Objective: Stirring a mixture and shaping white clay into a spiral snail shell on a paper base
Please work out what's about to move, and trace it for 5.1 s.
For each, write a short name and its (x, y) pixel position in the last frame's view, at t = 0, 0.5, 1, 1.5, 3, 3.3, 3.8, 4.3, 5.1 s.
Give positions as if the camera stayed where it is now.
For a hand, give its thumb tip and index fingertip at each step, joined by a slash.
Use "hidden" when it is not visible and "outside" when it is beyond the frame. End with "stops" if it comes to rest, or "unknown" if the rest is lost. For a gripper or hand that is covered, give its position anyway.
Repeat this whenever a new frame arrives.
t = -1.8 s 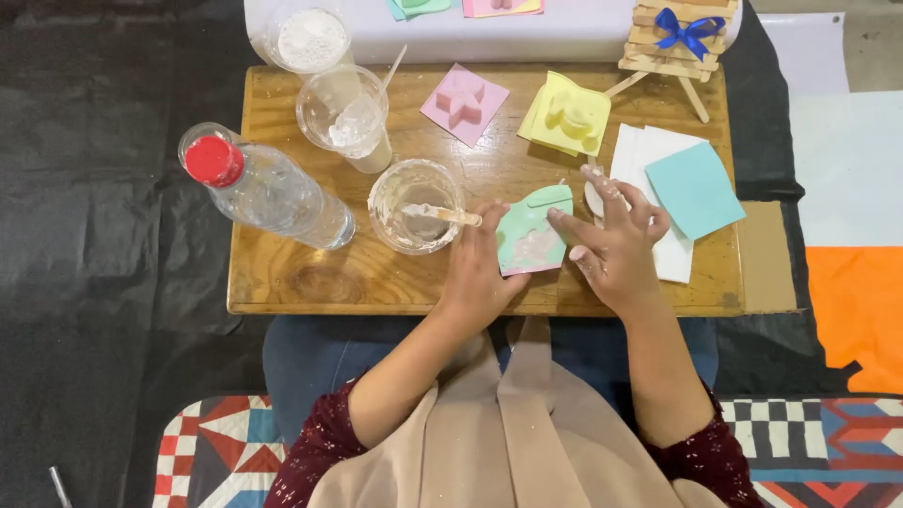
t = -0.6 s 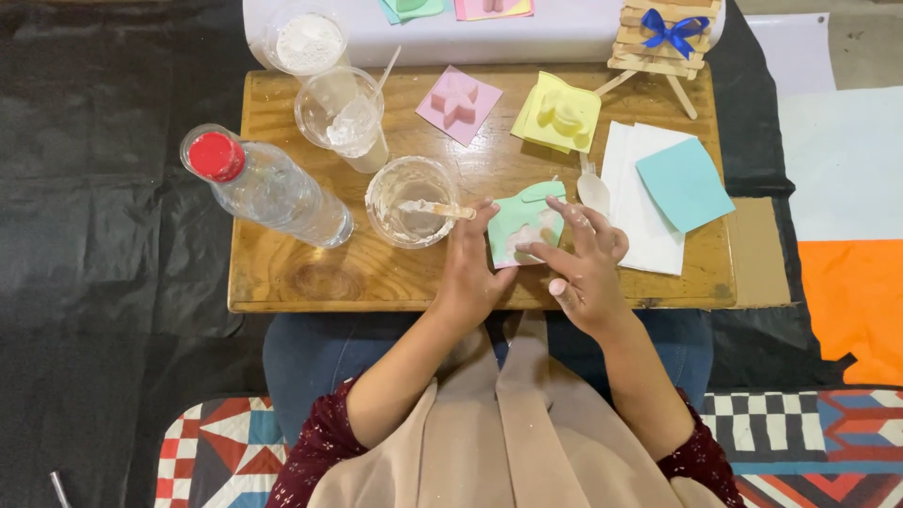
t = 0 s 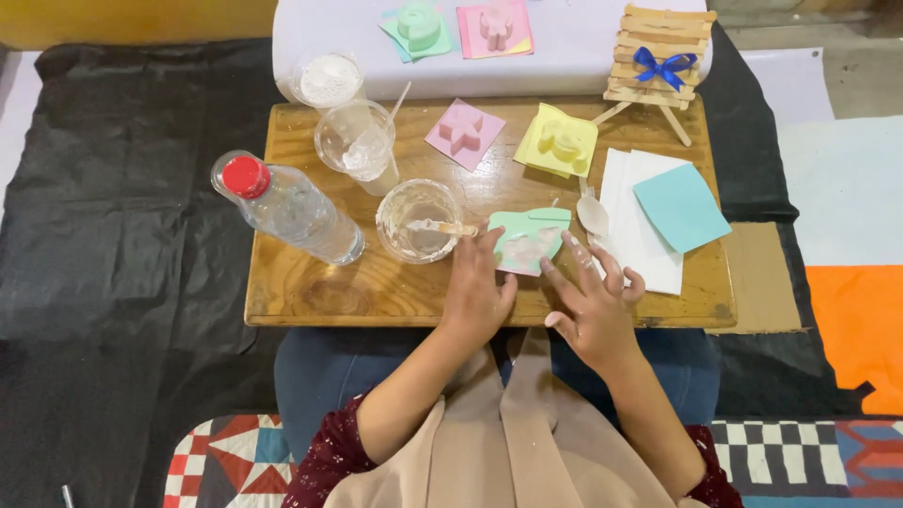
green silicone animal mold: (528, 240) (534, 235) (538, 238) (539, 218) (498, 191) stops
clear plaster-coated mixing cup: (419, 222) (419, 222) (419, 222) (419, 222) (412, 226) stops
plaster-coated stirring stick: (443, 227) (443, 227) (443, 227) (443, 227) (438, 233) (430, 237) (431, 236) (430, 241) (422, 241)
left hand: (508, 276)/(502, 230) (527, 264)/(509, 214) (528, 270)/(513, 222) (527, 250)/(512, 195) (455, 244)/(353, 214) (449, 247)/(352, 222) (449, 259)/(373, 214) (444, 248)/(345, 218) (449, 249)/(363, 220)
right hand: (537, 325)/(541, 261) (532, 313)/(538, 252) (549, 297)/(556, 243) (602, 308)/(605, 238) (517, 230)/(542, 175) (514, 225)/(581, 180) (473, 237)/(418, 204) (485, 247)/(440, 230) (432, 238)/(422, 224)

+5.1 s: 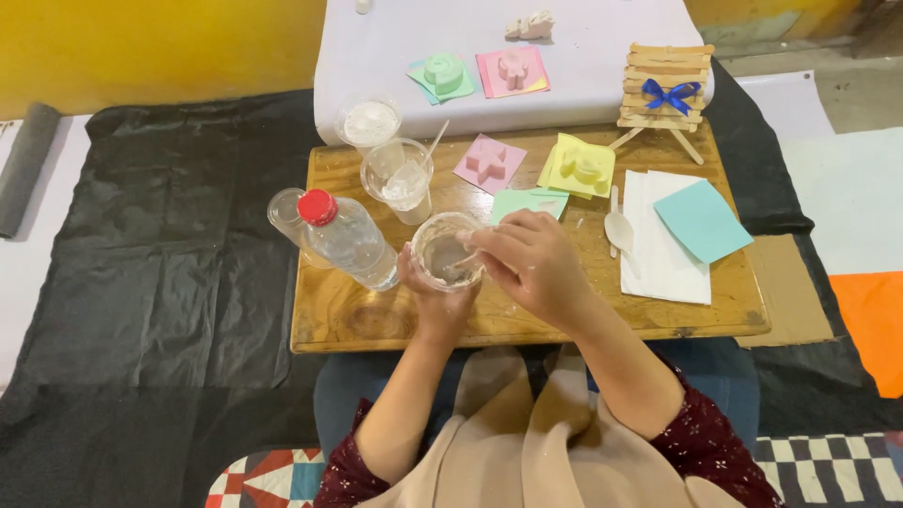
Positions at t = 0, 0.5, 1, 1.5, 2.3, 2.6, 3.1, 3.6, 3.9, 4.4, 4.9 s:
white plastic spoon: (621, 237) (621, 237) (621, 237) (621, 237) (622, 234) (638, 237) (623, 241) (654, 224) (655, 215) (644, 209) (644, 209)
plain wooden craft stick: (614, 214) (614, 214) (614, 214) (614, 214) (614, 214) (632, 203) (615, 218) (615, 218) (615, 218) (601, 219) (590, 207)
left hand: (485, 270)/(405, 246) (480, 268)/(397, 250) (497, 322)/(445, 309) (557, 303)/(548, 288) (539, 290)/(529, 277) (541, 291)/(528, 277) (549, 289)/(546, 266) (547, 288)/(545, 266) (546, 289)/(544, 267) (543, 288)/(542, 270) (532, 274)/(529, 257)
right hand: (477, 257)/(467, 244) (543, 248)/(577, 185) (584, 236)/(582, 203) (576, 245)/(582, 214) (637, 266)/(655, 223) (652, 259)/(673, 219) (638, 269)/(652, 228) (666, 256)/(687, 213) (647, 244)/(674, 211) (619, 256)/(616, 232) (623, 244)/(621, 214)

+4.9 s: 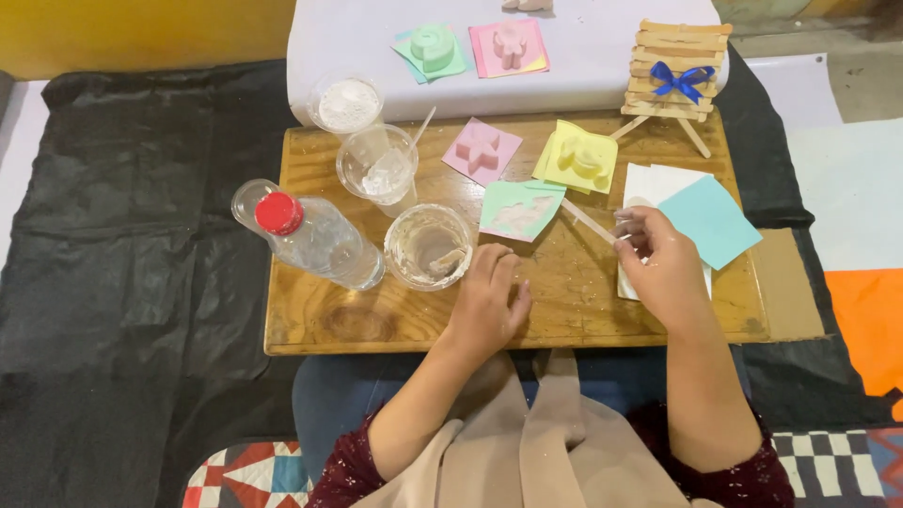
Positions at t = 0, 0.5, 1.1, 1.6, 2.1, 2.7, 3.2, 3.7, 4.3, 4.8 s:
green silicone animal mold: (519, 210) (519, 210) (519, 210) (519, 210) (519, 210) (519, 210) (519, 210) (500, 231) (534, 168) (593, 42)
plain wooden craft stick: (593, 224) (607, 230) (610, 236) stops
light blue paper square: (710, 222) (710, 222) (710, 222) (710, 222) (696, 212) (552, 183) (524, 208) (520, 207) (551, 120) outside
right hand: (622, 250)/(622, 218) (648, 249)/(644, 221) (610, 211)/(599, 183) (524, 201)/(512, 178) (684, 241)/(704, 198) (563, 216)/(546, 198) (529, 253)/(507, 228) (524, 233)/(496, 223) (552, 141)/(551, 92) (624, 3)/outside

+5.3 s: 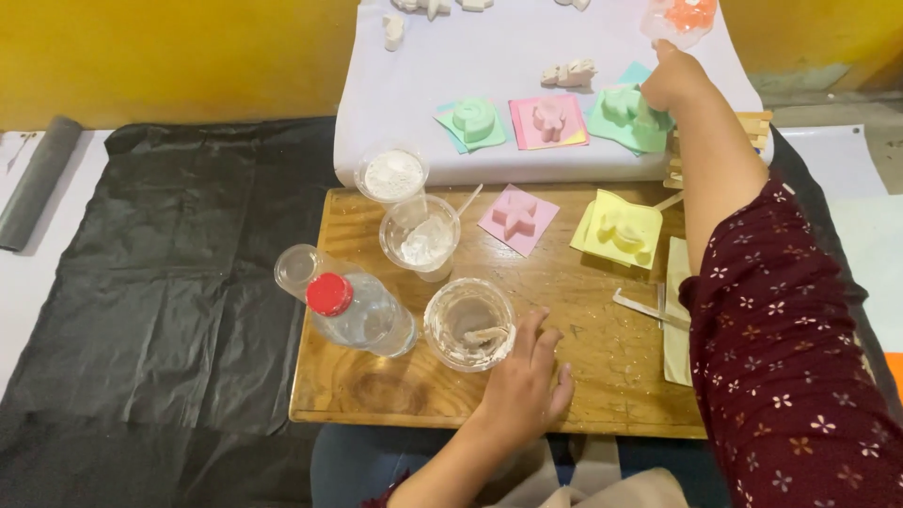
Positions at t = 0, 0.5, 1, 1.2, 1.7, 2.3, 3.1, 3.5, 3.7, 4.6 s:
light blue paper square: (636, 82) (653, 114) stops
green silicone heart mold: (473, 121) (473, 121) (461, 122) (464, 115) (464, 141) (460, 138) hidden hidden hidden (587, 358)
light blue paper square: (460, 145) (460, 145) (460, 148) (462, 146) (463, 163) (506, 212) (594, 312) (592, 358) (603, 359) (810, 383)
left hand: (565, 365)/(558, 333) (568, 366)/(559, 334) (566, 371)/(558, 338) (568, 370)/(559, 339) (565, 371)/(558, 337) (567, 371)/(558, 338) (560, 354)/(570, 331) (563, 326)/(605, 320) (552, 329)/(590, 324) (546, 340)/(582, 324)
right hand: (663, 89)/(659, 42) (533, 98)/(522, 69) (473, 146)/(449, 133) (478, 145)/(448, 128) (491, 185)/(456, 152) (498, 148)/(453, 126) (636, 291)/(644, 237) (618, 344)/(651, 284) (635, 348)/(689, 289) (871, 374)/outside

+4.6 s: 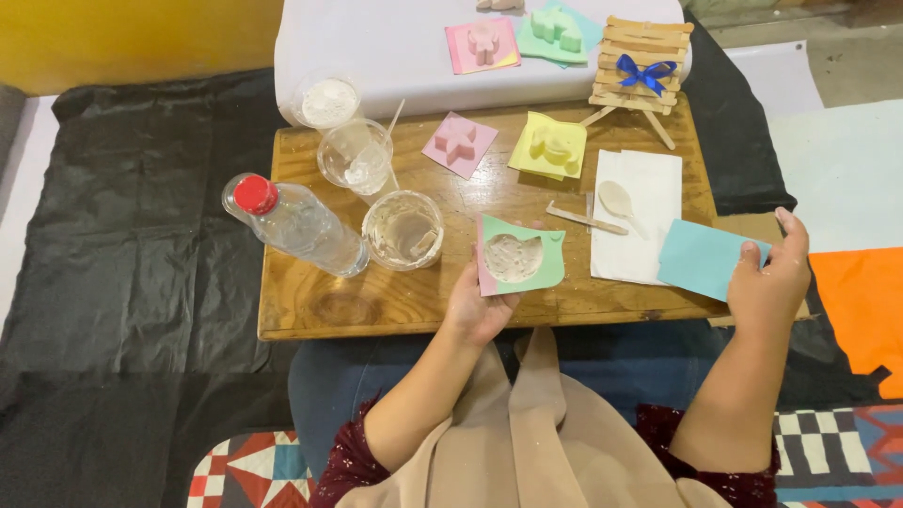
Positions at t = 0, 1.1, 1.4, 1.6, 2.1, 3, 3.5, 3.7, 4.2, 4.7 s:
green silicone heart mold: (519, 257) (505, 251) (523, 262) (531, 267) (526, 270) (526, 275) (528, 277) stops
light blue paper square: (708, 261) (684, 208) (673, 212) stops
left hand: (482, 244)/(515, 228) (465, 245)/(494, 228) (479, 242)/(507, 224) (492, 250)/(512, 234) (489, 256)/(499, 244) (491, 255)/(503, 251) (496, 256)/(510, 255) (498, 247)/(516, 251) (497, 252)/(512, 251) (495, 251)/(510, 254)
right hand: (755, 246)/(783, 211) (715, 236)/(755, 196) (642, 226)/(662, 197) (586, 259)/(578, 220) (587, 264)/(586, 231) (571, 268)/(603, 237) (563, 262)/(580, 234) (556, 257)/(559, 247) (565, 251)/(566, 258) (561, 253)/(561, 256)

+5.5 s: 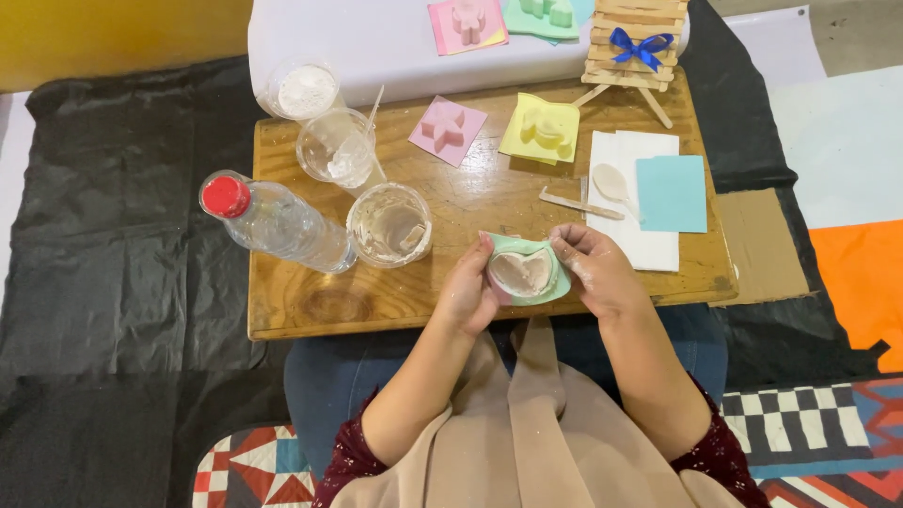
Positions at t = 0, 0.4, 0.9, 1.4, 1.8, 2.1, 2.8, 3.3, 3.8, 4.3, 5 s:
green silicone heart mold: (523, 271) (518, 265) (516, 240) (515, 242) (510, 237) (510, 233) (512, 232) (514, 231) (511, 233) (518, 225) (519, 237)
left hand: (487, 235)/(504, 235) (483, 233)/(496, 225) (474, 215)/(484, 209) (476, 213)/(485, 209) (474, 215)/(487, 208) (458, 220)/(469, 212) (462, 220)/(479, 212) (469, 221)/(486, 214) (470, 221)/(488, 213) (465, 216)/(480, 208) (477, 218)/(498, 212)
right hand: (543, 240)/(543, 240) (544, 235)/(543, 233) (536, 208)/(541, 192) (530, 211)/(532, 209) (551, 232)/(550, 183) (557, 223)/(562, 187) (556, 226)/(550, 225) (555, 221)/(549, 226) (540, 226)/(533, 210) (576, 203)/(553, 192) (545, 216)/(535, 226)

